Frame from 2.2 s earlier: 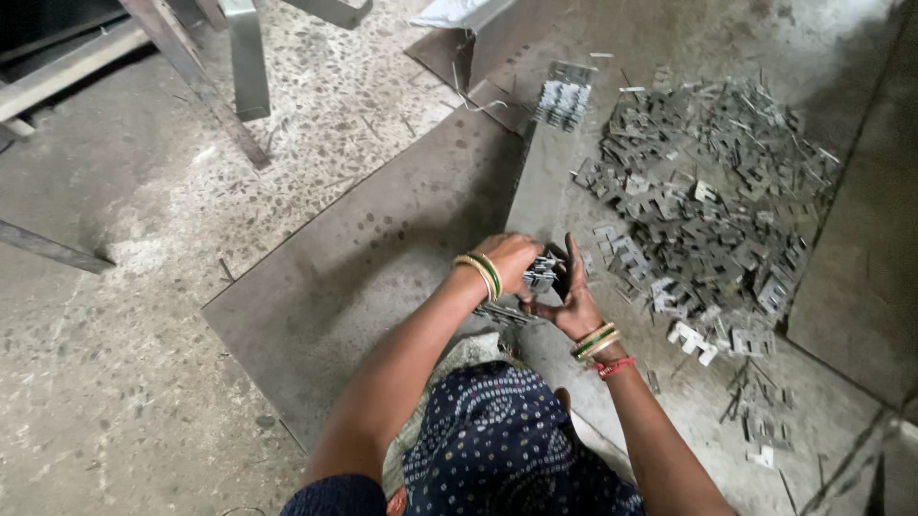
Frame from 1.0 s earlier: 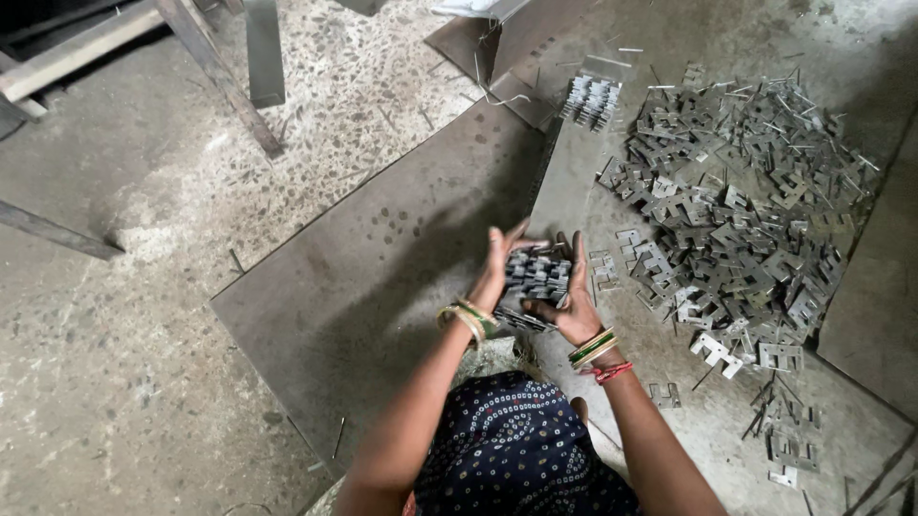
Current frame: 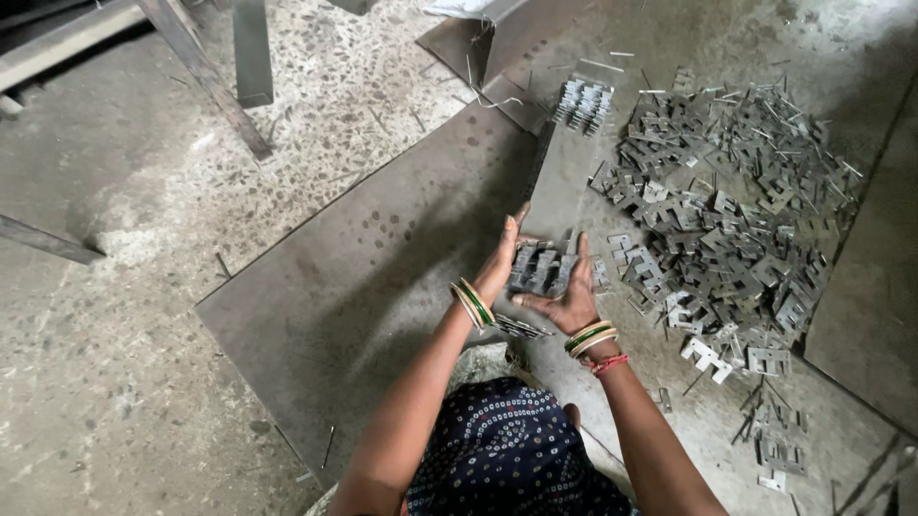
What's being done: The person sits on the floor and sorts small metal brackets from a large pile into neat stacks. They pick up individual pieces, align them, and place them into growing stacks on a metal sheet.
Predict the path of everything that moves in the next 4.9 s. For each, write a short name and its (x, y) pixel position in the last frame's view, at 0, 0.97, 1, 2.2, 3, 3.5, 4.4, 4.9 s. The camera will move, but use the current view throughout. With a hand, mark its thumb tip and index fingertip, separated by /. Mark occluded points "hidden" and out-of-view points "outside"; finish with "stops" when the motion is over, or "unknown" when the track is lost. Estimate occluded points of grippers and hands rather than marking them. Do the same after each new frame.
aligned stack of metal brackets: (541, 271) (538, 281) (537, 282) (536, 276) (548, 226) (561, 181) (566, 162) (588, 107)
left hand: (508, 222)/(526, 208) (536, 253)/(539, 228) (536, 253)/(538, 229) (512, 228)/(540, 239) (545, 179)/(536, 157) (563, 125)/(575, 122) (584, 98)/(586, 95) (569, 42)/(564, 57)
right hand: (513, 307)/(590, 233) (530, 314)/(568, 258) (530, 315)/(562, 261) (531, 302)/(584, 255) (550, 256)/(575, 203) (555, 216)/(582, 161) (558, 196)/(589, 142) (569, 131)/(620, 94)

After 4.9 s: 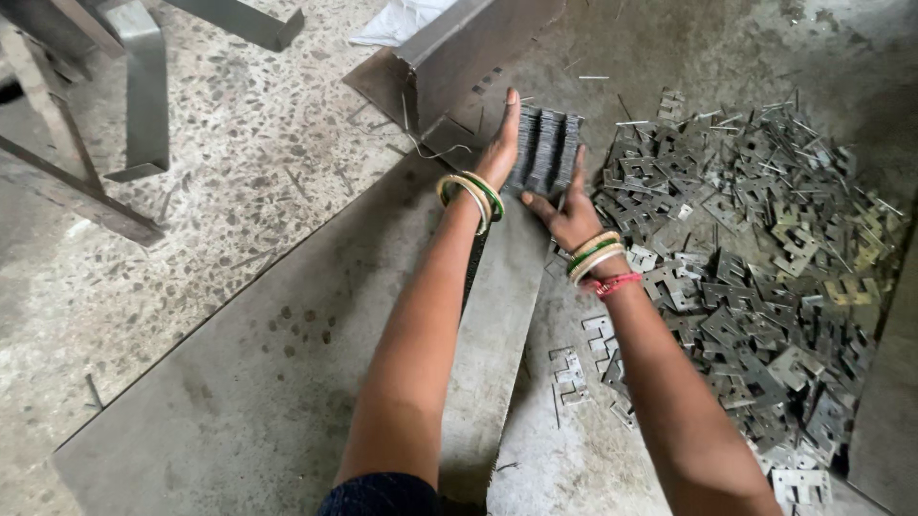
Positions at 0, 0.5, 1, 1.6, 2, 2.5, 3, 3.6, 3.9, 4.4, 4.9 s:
handful of E-shaped metal brackets: hidden hidden (577, 407) (572, 396) (575, 391) (563, 389) (571, 392) (578, 442) (582, 484) (577, 484) (614, 505)
left hand: (512, 81)/(516, 91) (501, 109)/(500, 82) (590, 399)/(597, 386) (570, 349)/(580, 349) (577, 352)/(577, 346) (571, 354)/(564, 343) (584, 396)/(579, 356) (584, 458)/(589, 407) (591, 493)/(597, 436) (599, 509)/(609, 449) (624, 514)/(639, 458)
right hand: (521, 192)/(587, 135) (593, 310)/(606, 291) (579, 399)/(586, 391) (591, 371)/(601, 319) (570, 387)/(588, 329) (601, 488)/(613, 419) outside outside outside outside outside

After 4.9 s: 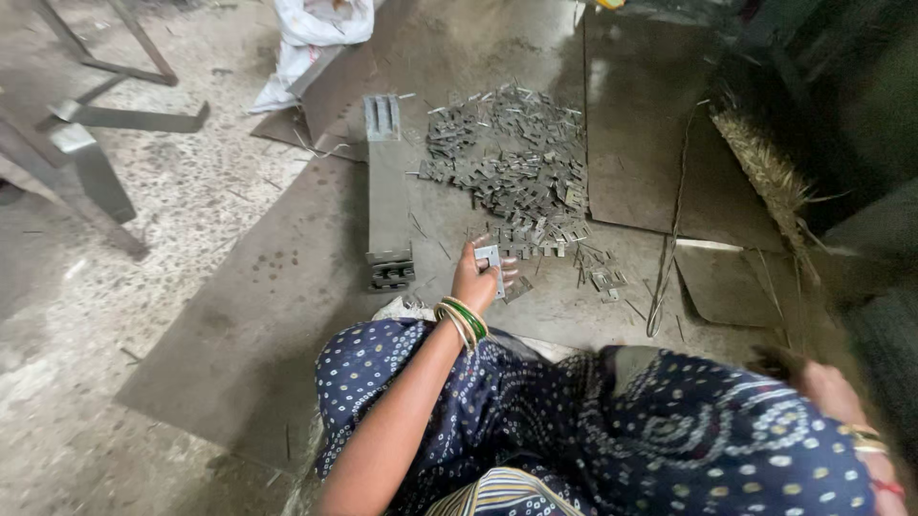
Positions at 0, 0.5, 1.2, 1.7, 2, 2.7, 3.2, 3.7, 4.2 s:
handful of E-shaped metal brackets: (491, 268) (472, 314) (459, 340) (474, 330) (471, 315) (451, 329) (462, 323) (463, 325) (461, 333)
left hand: (496, 268)/(490, 237) (478, 316)/(473, 289) (466, 331)/(465, 315) (480, 318)/(472, 310) (479, 313)/(469, 290) (453, 315)/(447, 306) (463, 310)/(463, 307) (469, 316)/(461, 300) (468, 322)/(461, 311)
right hand: (762, 381)/(764, 361) (645, 290)/(647, 284) (523, 274)/(511, 261) (530, 280)/(516, 257) (527, 287)/(533, 288) (484, 259)/(498, 243) (534, 259)/(529, 256) (540, 272)/(543, 268) (560, 215)/(557, 212)

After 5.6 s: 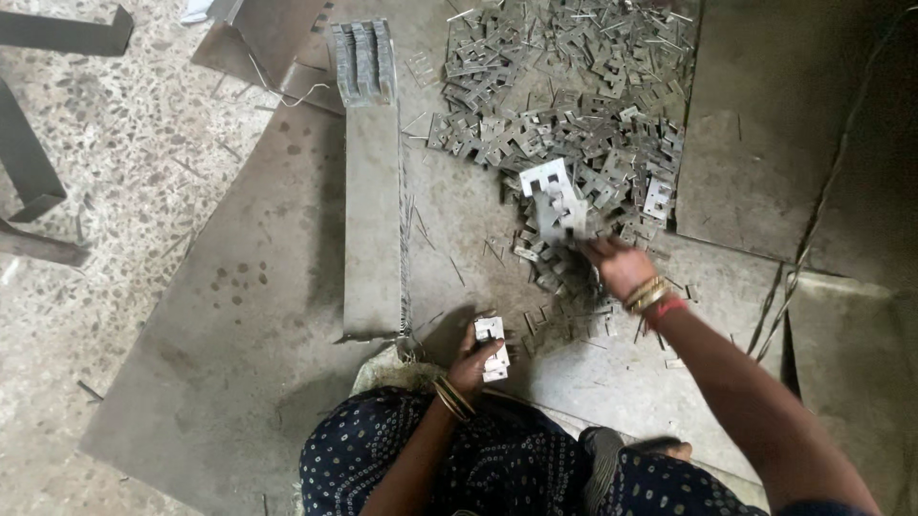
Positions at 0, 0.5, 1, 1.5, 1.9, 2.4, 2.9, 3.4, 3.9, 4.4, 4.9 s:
handful of E-shaped metal brackets: (492, 348) (485, 344) (495, 347) (507, 335) (503, 334) (507, 344) (509, 341) (511, 342) (509, 329) stops
left hand: (501, 342)/(495, 312) (498, 347)/(489, 317) (508, 339)/(499, 307) (509, 320)/(501, 302) (509, 331)/(493, 302) (508, 327)/(506, 302) (512, 323)/(514, 302) (519, 323)/(495, 299) (503, 309)/(517, 301) (521, 324)/(489, 303) (522, 326)/(497, 293)
right hand: (599, 259)/(571, 234) (575, 181)/(567, 174) (585, 255)/(568, 241) (581, 307)/(580, 280) (579, 286)/(607, 265) (596, 303)/(629, 284) (605, 303)/(608, 296) (608, 277)/(622, 264) (606, 282)/(598, 271) (596, 298)/(619, 283) (607, 286)/(613, 278)

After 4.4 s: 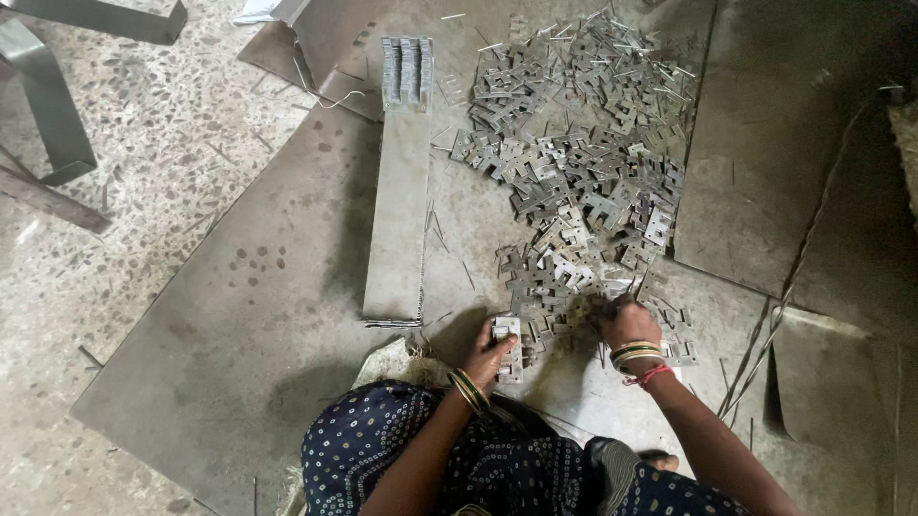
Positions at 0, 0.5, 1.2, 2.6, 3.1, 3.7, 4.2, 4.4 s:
left hand: (520, 336)/(489, 316) (522, 337)/(499, 306) (488, 314)/(509, 318) (480, 309)/(500, 308) (484, 311)/(509, 315) (492, 310)/(508, 316) (489, 311)/(509, 314) (483, 308)/(509, 312)
right hand: (595, 316)/(617, 305) (607, 305)/(612, 298) (565, 322)/(563, 306) (557, 299)/(556, 284) (589, 339)/(562, 319) (567, 336)/(555, 315) (569, 325)/(565, 311) (572, 331)/(591, 325)

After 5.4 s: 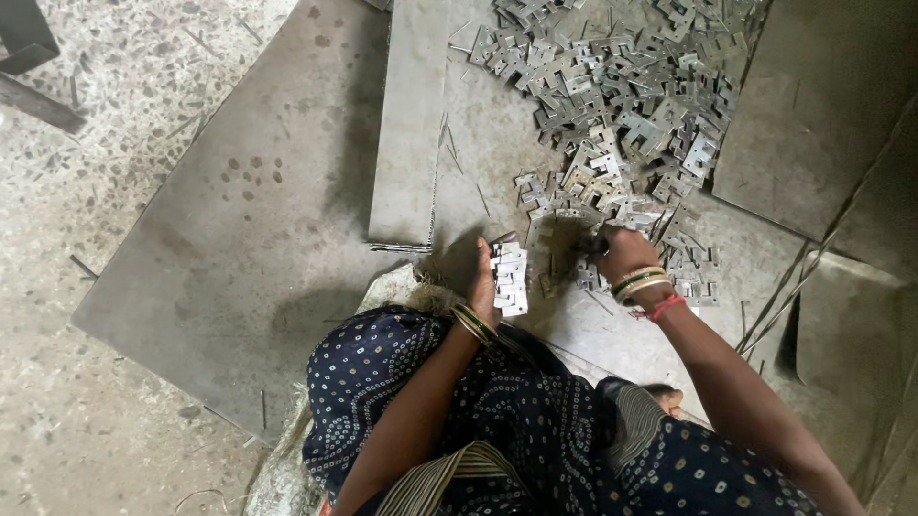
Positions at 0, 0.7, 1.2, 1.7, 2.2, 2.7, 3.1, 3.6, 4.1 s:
handful of E-shaped metal brackets: (509, 278) (514, 280) (515, 281) (527, 281) (531, 287) (527, 284) stops
E-shaped metal bracket: hidden hidden hidden (605, 269) (542, 286) hidden hidden hidden hidden
left hand: (478, 237)/(522, 248) (483, 239)/(523, 251) (491, 241)/(523, 244) (502, 239)/(542, 256) (545, 271)/(539, 251) (526, 252)/(536, 257) (524, 256)/(528, 255) stops
right hand: (593, 254)/(598, 239) (573, 273)/(571, 256) (629, 257)/(646, 238) (613, 271)/(617, 257) (606, 259)/(627, 245) (588, 273)/(595, 257) (596, 277)/(624, 280) (592, 255)/(608, 238) (583, 271)/(592, 257)

